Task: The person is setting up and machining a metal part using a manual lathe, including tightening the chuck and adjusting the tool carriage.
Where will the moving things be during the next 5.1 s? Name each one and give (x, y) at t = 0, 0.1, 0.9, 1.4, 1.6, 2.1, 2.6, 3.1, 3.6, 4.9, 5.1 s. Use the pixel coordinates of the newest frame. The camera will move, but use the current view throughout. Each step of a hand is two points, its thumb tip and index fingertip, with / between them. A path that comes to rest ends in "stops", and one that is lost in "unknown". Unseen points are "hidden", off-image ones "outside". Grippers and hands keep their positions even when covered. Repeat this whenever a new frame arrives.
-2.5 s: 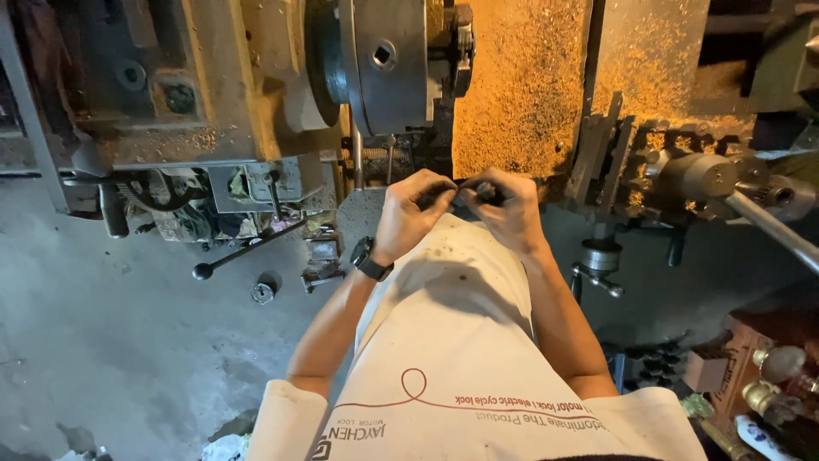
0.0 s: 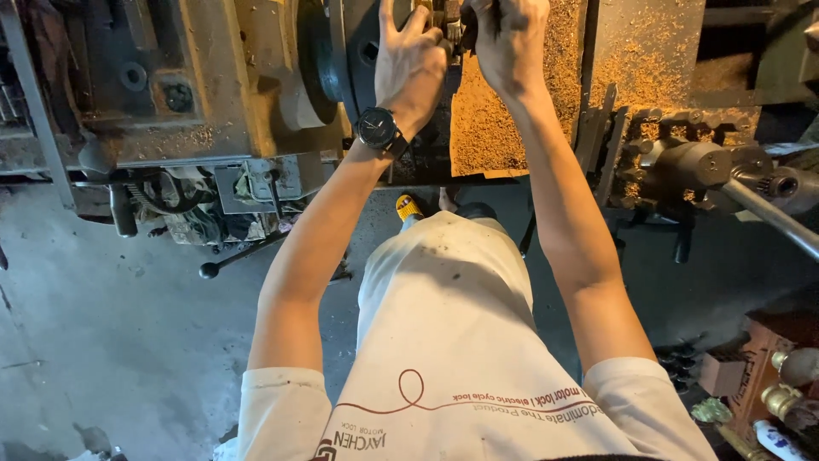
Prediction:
black T-handle hex key: hidden (486, 7) (524, 228) (515, 228) (504, 200) (465, 179) (477, 159) (468, 171) (467, 172) (471, 187) (473, 192)
metal disc workpiece: (454, 28) (454, 25) (453, 36) (452, 50) stops
left hand: (436, 43)/(438, 72) (436, 46)/(440, 73) outside/(340, 2) (361, 130)/(350, 113) (374, 140)/(368, 128) (159, 159)/(156, 169) (187, 102)/(182, 84) (187, 104)/(182, 86) (189, 99)/(186, 89) (445, 193)/(442, 183) (452, 196)/(446, 186)

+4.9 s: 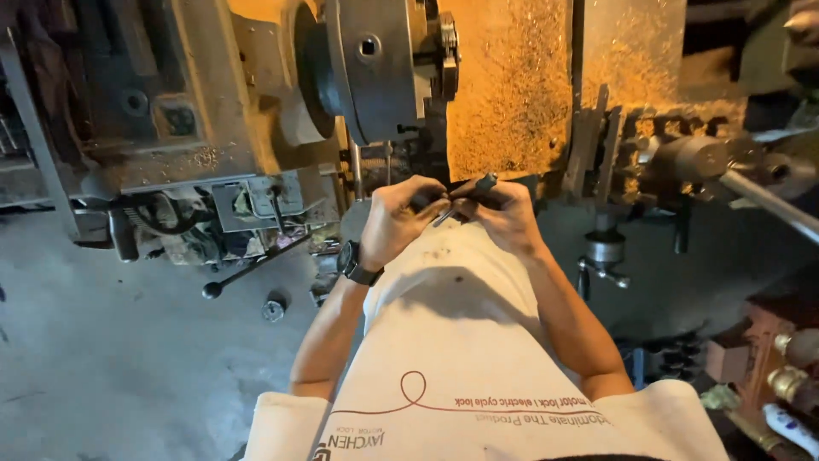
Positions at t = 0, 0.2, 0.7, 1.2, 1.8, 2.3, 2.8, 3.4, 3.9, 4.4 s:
black T-handle hex key: (473, 192) (476, 197) (491, 178) (527, 96) (468, 53) (473, 37) (479, 21) (476, 11) (543, 163) (538, 243)
left hand: (449, 200)/(446, 190) (456, 202)/(449, 193) (468, 184)/(470, 178) (437, 92)/(438, 87) (421, 45)/(427, 62) (416, 56)/(427, 67) (422, 43)/(420, 69) (423, 32)/(436, 43) outside unknown
right hand: (451, 203)/(452, 197) (452, 206)/(453, 205) (468, 187)/(470, 182) (513, 88)/(501, 84) (461, 41)/(466, 45) unknown

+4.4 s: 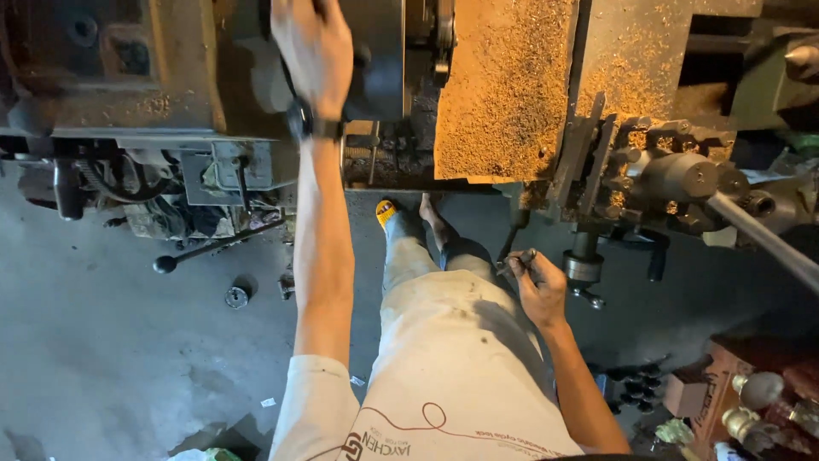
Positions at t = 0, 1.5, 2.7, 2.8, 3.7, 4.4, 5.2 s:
black T-handle hex key: (520, 260) (453, 184) (449, 188) (449, 187) (470, 191) (453, 187) (460, 171)
right hand: (516, 257)/(512, 263) (448, 192)/(449, 184) (443, 197)/(443, 196) (443, 198)/(442, 193) (450, 189)/(447, 190) (431, 179)/(429, 180) (437, 158)/(435, 156)

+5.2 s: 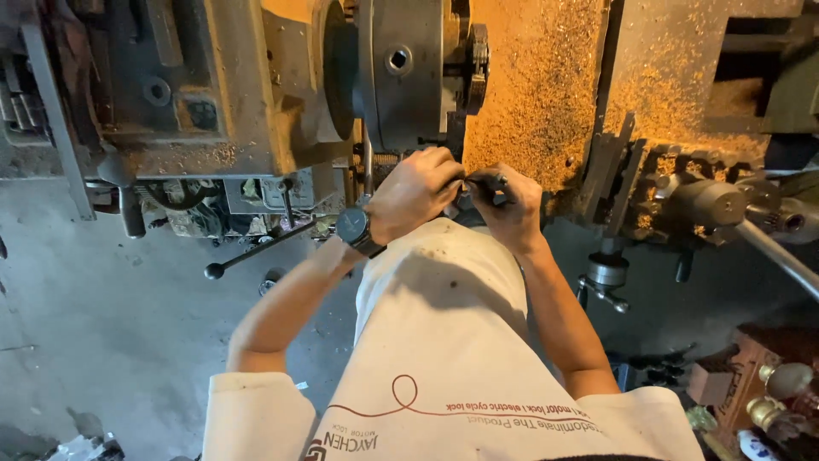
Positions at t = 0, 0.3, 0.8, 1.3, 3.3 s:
black T-handle hex key: (494, 191) (551, 107) (520, 72) hidden hidden
left hand: (460, 178)/(463, 176) (458, 82)/(462, 82) (448, 54)/(454, 68) (448, 60)/(463, 48) (500, 75)/(494, 62)
right hand: (471, 178)/(469, 177) (543, 115)/(536, 102) (501, 56)/(506, 57) unknown

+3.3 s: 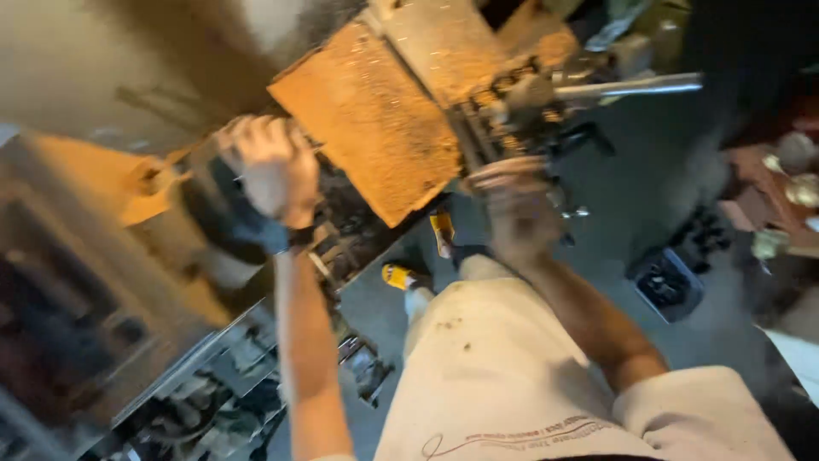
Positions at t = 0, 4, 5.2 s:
round steel lathe chuck: (243, 192) (295, 205) (295, 205)
lathe carriage with tool post: (527, 97) hidden (413, 229)
black carriage handwheel: (578, 138) hidden (532, 178)
silver cross-slide crank with dial: (563, 205) (536, 240) (526, 256)
left hand: (312, 143)/(299, 140) (544, 268)/(542, 267) (544, 257)/(512, 263)

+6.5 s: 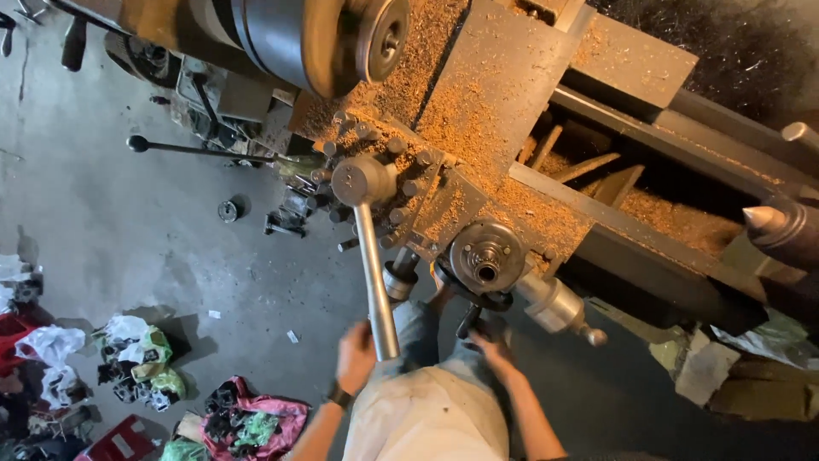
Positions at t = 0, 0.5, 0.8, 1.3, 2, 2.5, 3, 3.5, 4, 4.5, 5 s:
lathe carriage with tool post: (360, 181) (361, 173) (362, 173) (363, 172) (369, 158) (370, 152) (367, 153) (368, 154) (370, 147) (410, 155) (436, 173)
black carriage handwheel: (473, 287) (468, 285) (470, 287) (469, 287) (475, 284) (469, 283) (470, 285) (471, 280) (475, 280) (477, 287) (440, 281)
left hand: (392, 337)/(382, 323) (391, 311)/(383, 294) (395, 314)/(395, 309) (398, 316)/(393, 310) (419, 328)/(413, 333) (469, 281)/(437, 270) (436, 250)/(433, 255) (468, 278)/(441, 271) (439, 248)/(437, 253) (452, 290)/(455, 292) (376, 295)/(372, 272)
right hand: (465, 321)/(471, 317) (506, 303)/(507, 306) (495, 314)/(496, 311) (502, 317)/(502, 310) (489, 303)/(500, 294) (474, 305)/(482, 301) (481, 310)/(485, 299) (475, 302)/(482, 298) (485, 306)/(488, 297) (471, 299)/(487, 305) (427, 276)/(445, 288)

